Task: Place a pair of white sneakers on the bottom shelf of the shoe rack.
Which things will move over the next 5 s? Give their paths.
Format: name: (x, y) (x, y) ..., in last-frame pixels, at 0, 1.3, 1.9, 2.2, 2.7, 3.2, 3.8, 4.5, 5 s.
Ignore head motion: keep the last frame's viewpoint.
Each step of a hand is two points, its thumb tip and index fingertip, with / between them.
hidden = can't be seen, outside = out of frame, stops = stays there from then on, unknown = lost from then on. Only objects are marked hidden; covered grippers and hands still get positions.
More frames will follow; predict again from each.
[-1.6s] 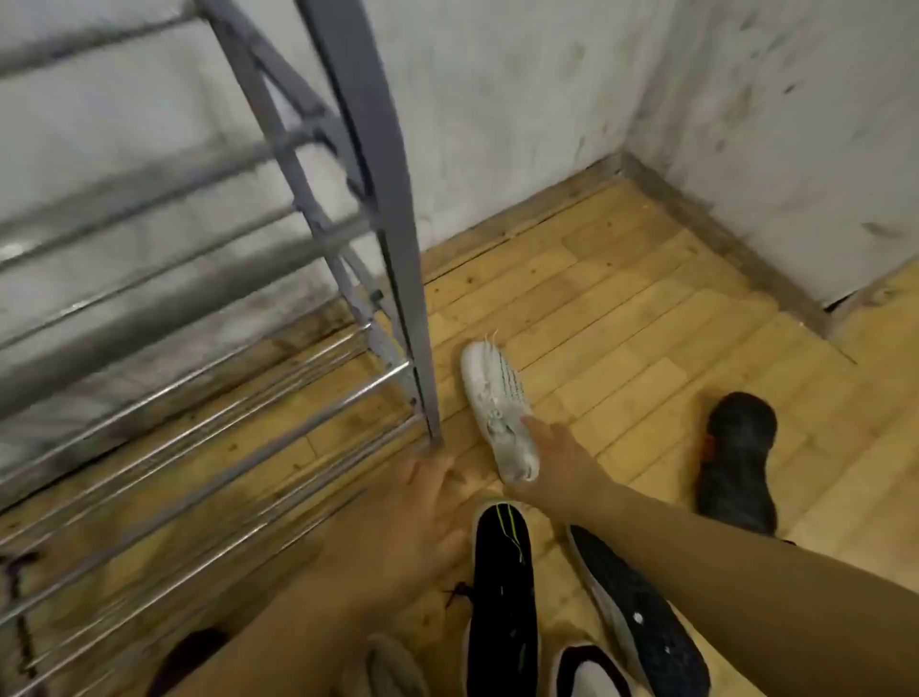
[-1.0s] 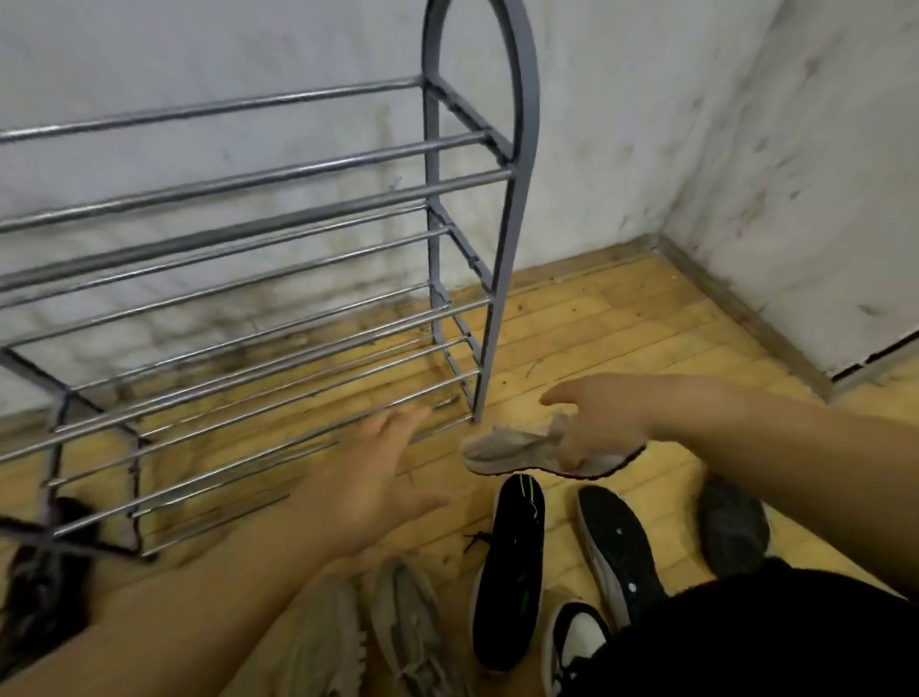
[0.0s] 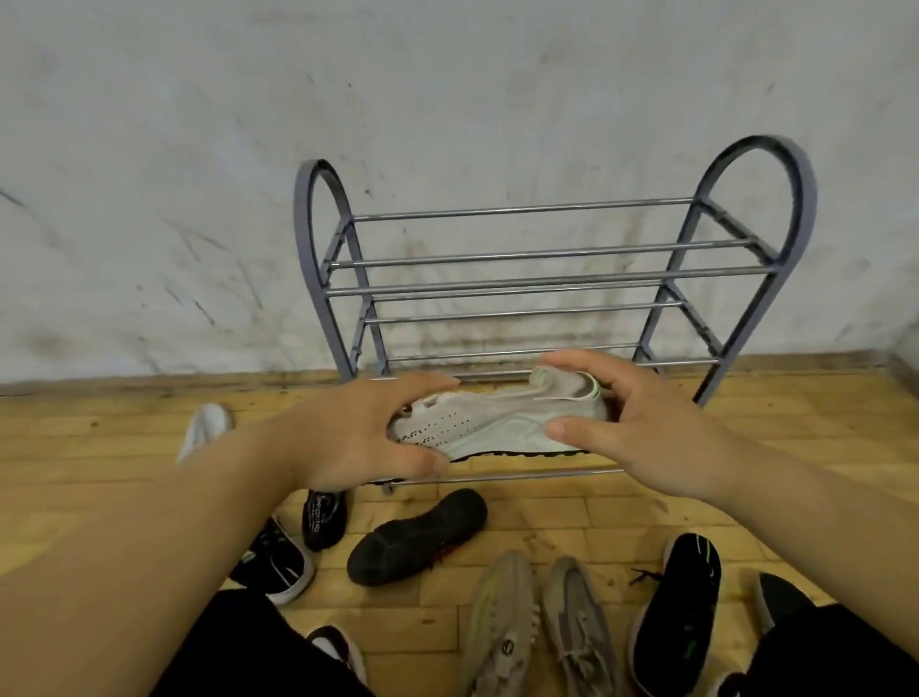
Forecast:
white sneaker with green heel stripe: (495, 421) (39, 463) (95, 626) (95, 620) (142, 551) outside outside (348, 360) outside
left hand: (451, 459)/(466, 368) outside outside outside (109, 668)/(67, 650) outside outside (353, 329)/(374, 277) outside
right hand: (549, 422)/(540, 354) (64, 455)/(34, 389) (61, 638)/(55, 562) (71, 629)/(65, 559) (112, 565)/(117, 504) outside outside (415, 355)/(387, 266) outside

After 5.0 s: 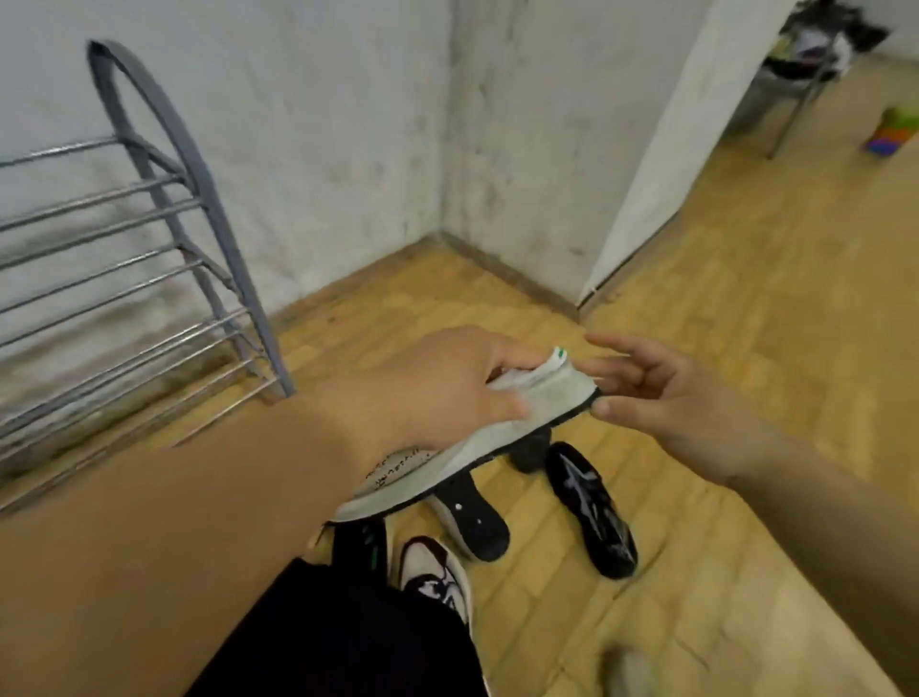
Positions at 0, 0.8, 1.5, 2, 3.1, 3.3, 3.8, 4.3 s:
white sneaker with green heel stripe: (467, 438) (462, 443) (310, 445) (327, 436) (259, 358) (11, 346) hidden hidden
white sneaker with green heel stripe: (468, 514) (468, 514) (441, 480) (479, 453) (407, 324) (257, 284) hidden outside
left hand: (539, 395)/(563, 343) (515, 428)/(524, 385) (356, 418)/(365, 374) (375, 414)/(383, 372) (276, 318)/(266, 271) (18, 287)/outside unknown
right hand: (590, 416)/(583, 343) (562, 602)/(594, 567) (453, 528)/(466, 482) (517, 457)/(521, 454) (430, 311)/(430, 270) (312, 247)/(292, 191) outside outside

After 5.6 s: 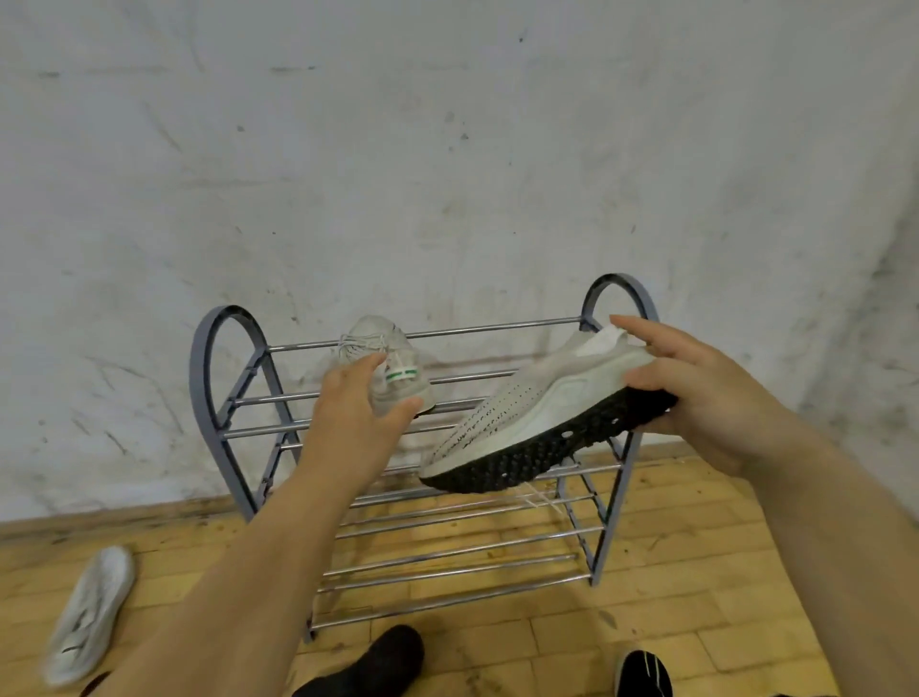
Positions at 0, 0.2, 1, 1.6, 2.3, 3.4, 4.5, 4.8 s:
white sneaker with green heel stripe: (546, 414) (550, 392) (487, 371) (495, 382) (510, 485) (429, 671) (387, 555) (388, 555)
white sneaker with green heel stripe: (385, 362) (384, 356) (374, 385) (375, 395) (421, 484) (355, 686) (343, 562) (340, 563)
left hand: (417, 397)/(386, 352) (442, 397)/(412, 350) (406, 434)/(363, 368) (359, 419)/(350, 383) (418, 554)/(397, 474) outside/(344, 660) (347, 604)/(339, 565) (349, 629)/(340, 588)
right hand: (620, 372)/(605, 318) (607, 379)/(609, 310) (478, 437)/(503, 359) (519, 399)/(520, 367) (531, 542)/(525, 459) (440, 679)/(436, 627) (392, 586)/(403, 543) (383, 599)/(407, 549)

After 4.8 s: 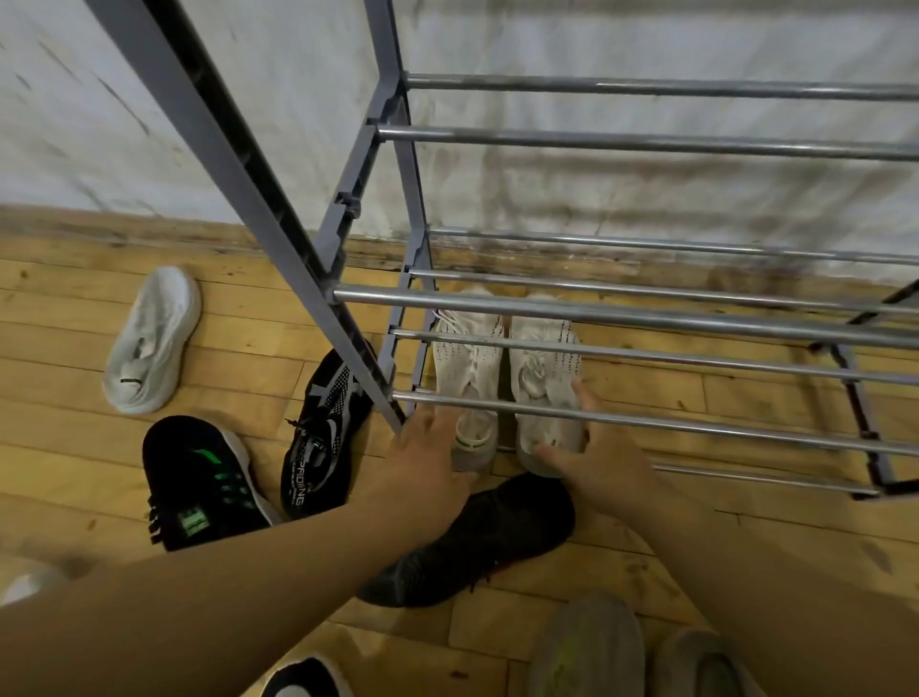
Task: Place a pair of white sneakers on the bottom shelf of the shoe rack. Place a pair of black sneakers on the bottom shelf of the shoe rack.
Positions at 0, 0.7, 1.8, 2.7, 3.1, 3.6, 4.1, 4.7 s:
white sneaker with green heel stripe: (546, 382) (530, 385) (520, 352) stops
white sneaker with green heel stripe: (467, 374) (448, 378) stops
black sneaker with red accents: (467, 543) (467, 543) (466, 592) outside hidden outside outside outside
left hand: (476, 470)/(464, 408) (435, 490)/(429, 407) (367, 577)/(379, 512) outside unknown
right hand: (531, 444)/(572, 376) (513, 462)/(536, 384) (561, 534)/(560, 525) outside unknown

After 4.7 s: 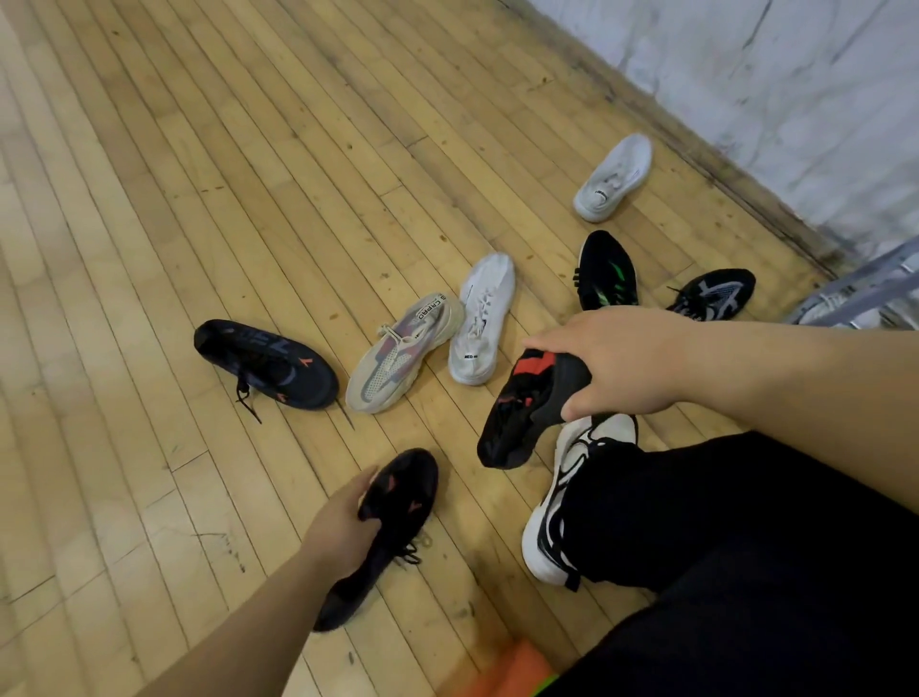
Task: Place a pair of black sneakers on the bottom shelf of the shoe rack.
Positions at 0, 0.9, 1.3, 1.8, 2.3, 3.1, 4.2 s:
black sneaker with red accents: (528, 405) (632, 310) outside hidden outside outside hidden
black sneaker with orange logo: (378, 535) (425, 538) hidden hidden hidden hidden hidden
left hand: (375, 527)/(376, 464) (615, 333)/(591, 262) outside unknown
right hand: (554, 409)/(515, 332) (683, 305)/(641, 211) outside unknown

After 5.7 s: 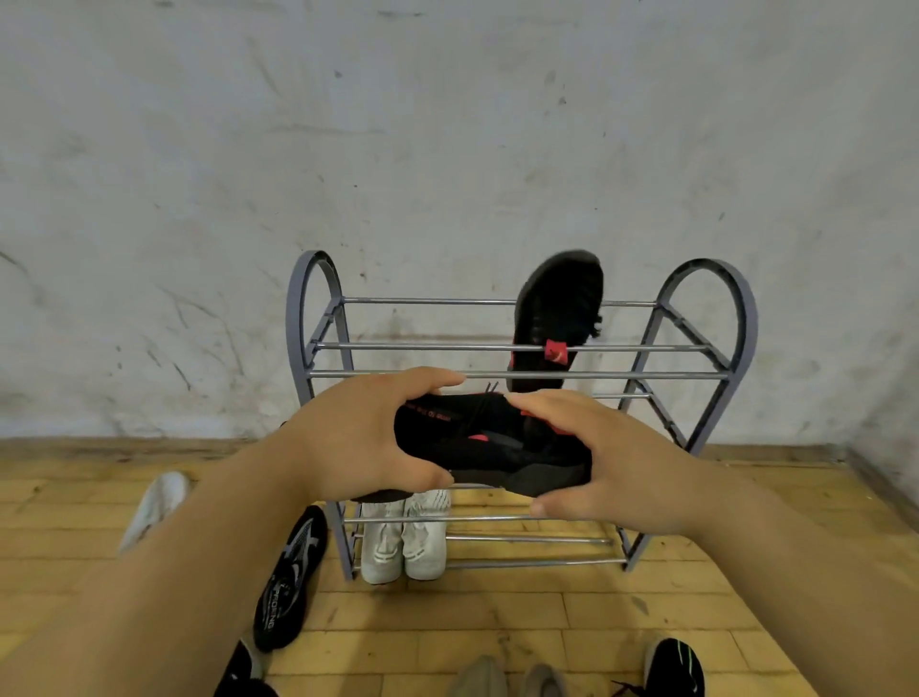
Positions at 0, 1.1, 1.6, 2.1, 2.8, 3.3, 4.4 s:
black sneaker with red accents: (481, 443) (627, 499) (616, 531) (608, 474) (608, 467) stops
black sneaker with red accents: (554, 319) (554, 319) (554, 319) (554, 319) (554, 319) (433, 471) (474, 530)
left hand: (450, 478)/(466, 369) (504, 512)/(494, 444) (504, 514)/(502, 446) (498, 500)/(509, 438) (401, 597)/(430, 545) (425, 521)/(422, 475) (435, 528)/(427, 483)
right hand: (532, 505)/(506, 393) (697, 532)/(679, 477) (635, 564)/(661, 531) (593, 510)/(625, 488) (490, 581)/(502, 556) (465, 522)/(479, 481) (504, 593)/(512, 547)

